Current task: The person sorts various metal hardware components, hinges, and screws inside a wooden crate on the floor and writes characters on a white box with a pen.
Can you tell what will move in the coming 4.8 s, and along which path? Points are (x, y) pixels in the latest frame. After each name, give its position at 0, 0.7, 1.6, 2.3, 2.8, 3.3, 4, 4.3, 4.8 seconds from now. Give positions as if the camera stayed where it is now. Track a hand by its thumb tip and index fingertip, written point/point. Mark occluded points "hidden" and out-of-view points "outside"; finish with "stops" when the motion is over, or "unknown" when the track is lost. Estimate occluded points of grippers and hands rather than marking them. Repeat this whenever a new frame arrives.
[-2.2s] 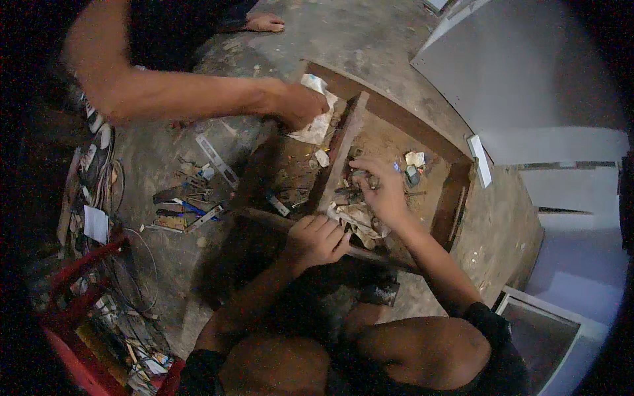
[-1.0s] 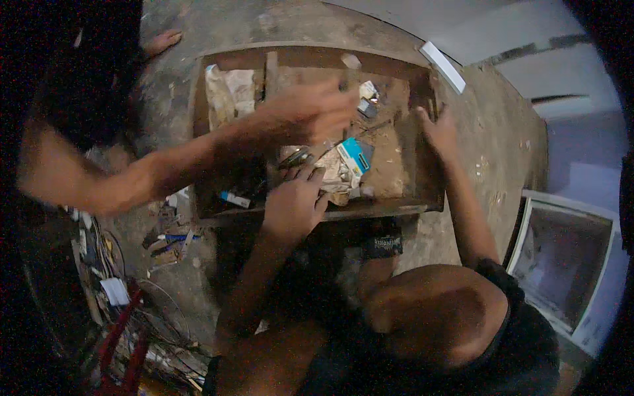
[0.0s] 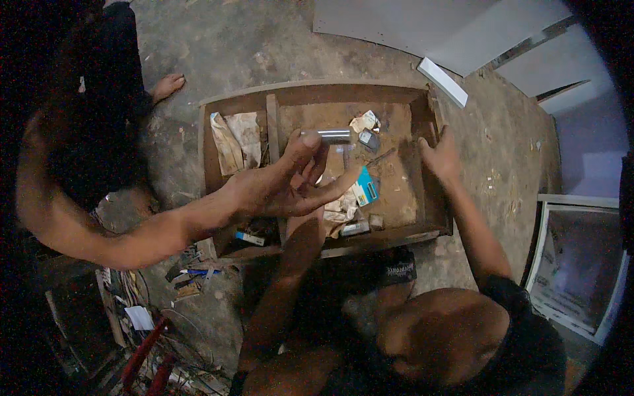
silver metal socket: hidden hidden hidden hidden (183, 299) (187, 300) (187, 294) (198, 290) (207, 278)
long rusty metal file: (379, 158) hidden (306, 192) (304, 192) (237, 261) hidden hidden hidden (251, 256)
left hand: (328, 217)/(323, 188) (336, 211)/(329, 189) (208, 269)/(188, 274) (178, 291)/(178, 287) (165, 308)/(176, 288) (171, 307)/(176, 293) (169, 305)/(180, 290) (187, 302)/(190, 297) (198, 280)/(197, 276)
right hand: (421, 138)/(441, 125) (294, 195)/(282, 176) (324, 206)/(317, 196) (325, 204)/(318, 194) (248, 289)/(230, 263) (221, 303)/(202, 279) (217, 295)/(196, 280) (207, 285)/(221, 282) (273, 258)/(280, 255)

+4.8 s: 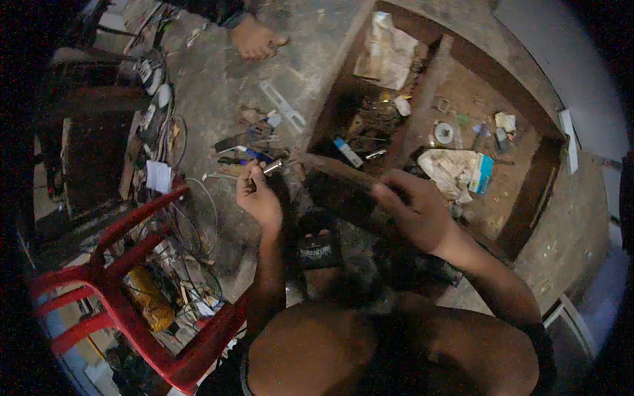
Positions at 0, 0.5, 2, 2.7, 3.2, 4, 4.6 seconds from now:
long rusty metal file: (339, 171) (297, 168) (314, 161) (302, 165) (317, 160) (308, 163) (313, 161)
crumpled white paper: (451, 172) (451, 172) (517, 126) (424, 161) (452, 109) (476, 115) (493, 119)
left hand: (258, 164)/(258, 159) (306, 169)/(293, 145) (380, 176)/(377, 154) (360, 175)/(354, 154) (380, 183)/(376, 161) (380, 202)/(364, 172) (378, 196)/(367, 171)
right hand: (380, 189)/(381, 189) (479, 177)/(502, 146) (508, 134)/(528, 118) (423, 181)/(432, 132) (446, 149)/(462, 95) (446, 196)/(437, 169) (417, 181)/(416, 156)

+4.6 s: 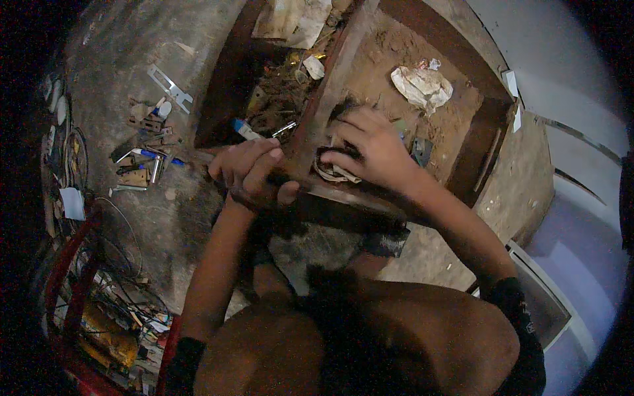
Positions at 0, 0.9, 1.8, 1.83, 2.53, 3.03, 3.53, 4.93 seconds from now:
brown pen: hidden hidden (411, 114) (409, 116) (365, 139) (335, 134) (331, 131) (567, 104)
clear pen cap: hidden hidden hidden hidden hidden (410, 150) (433, 150) hidden
left hand: (291, 183)/(272, 156) (272, 136)/(264, 115) (273, 134)/(268, 114) (273, 135)/(267, 112) (329, 128)/(331, 123) (269, 121)/(270, 113) (253, 113)/(252, 98) (287, 114)/(294, 112)
right hand: (335, 156)/(332, 127) (466, 144)/(481, 132) (457, 114)/(397, 121) (456, 114)/(395, 121) (395, 153)/(390, 129) (431, 156)/(430, 126) (434, 172)/(446, 125) (565, 86)/(564, 80)

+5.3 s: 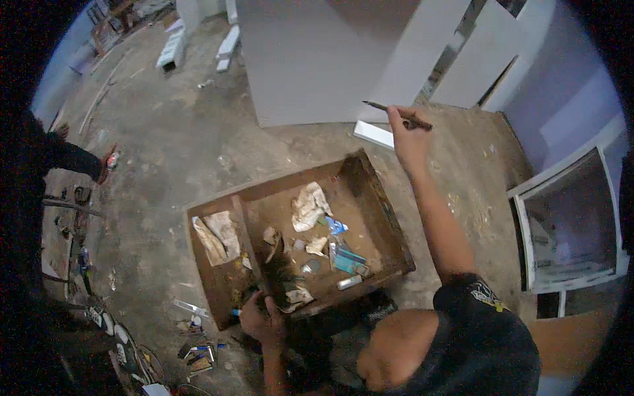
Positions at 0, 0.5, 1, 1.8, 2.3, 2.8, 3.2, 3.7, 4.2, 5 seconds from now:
white rectangular box: (376, 136) (376, 136) (376, 136) (370, 134) (285, 188) (232, 311) (213, 337) (222, 341) (217, 321) (216, 322)
brown pen: (399, 115) (397, 131) hidden hidden hidden hidden (238, 272) (248, 311) (261, 288) (292, 262)
left hand: (269, 297)/(260, 294) (271, 308)/(260, 306) (270, 313)/(261, 309) (270, 311)/(261, 306) (270, 307)/(254, 301) (254, 328)/(233, 301) (186, 332)/(176, 296) (194, 341)/(186, 298) (232, 363)/(226, 322) (218, 356)/(218, 317)
right hand: (391, 111)/(395, 114) (394, 132)/(397, 135) (421, 132)/(427, 132) (408, 149)/(413, 118) (360, 194)/(354, 139) (262, 293)/(243, 271) (229, 250)/(226, 263) (227, 305)/(248, 300) (242, 292)/(259, 286) (277, 260)/(296, 251)

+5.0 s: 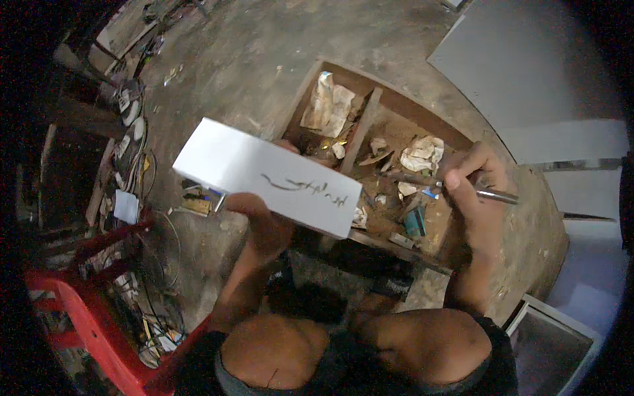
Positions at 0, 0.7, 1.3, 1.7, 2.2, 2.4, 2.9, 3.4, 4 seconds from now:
white rectangular box: (267, 178) (314, 211) (333, 231) (329, 231) (318, 230) (319, 233) (323, 238) (330, 239) (330, 237)
brown pen: (451, 186) (421, 178) (395, 179) (378, 180) (357, 181) (374, 183) (388, 200) (395, 204) (397, 205)
clear pen cap: hidden hidden hidden hidden hidden (444, 167) (455, 158) (456, 158) (458, 165)
left hand: (259, 218)/(285, 174) (277, 200)/(302, 174) (303, 212)/(335, 190) (317, 264)/(352, 234) (306, 240)/(341, 227) (309, 239)/(344, 229) (291, 292)/(344, 253) (307, 308)/(350, 262) (309, 307)/(350, 265)
right hand: (444, 173)/(458, 180) (413, 167)/(417, 173) (376, 190)/(363, 170) (364, 209)/(348, 179) (404, 179)/(408, 128) (444, 166)/(440, 128) (466, 155)/(454, 131) (470, 153)/(455, 129) (472, 163)/(456, 133)

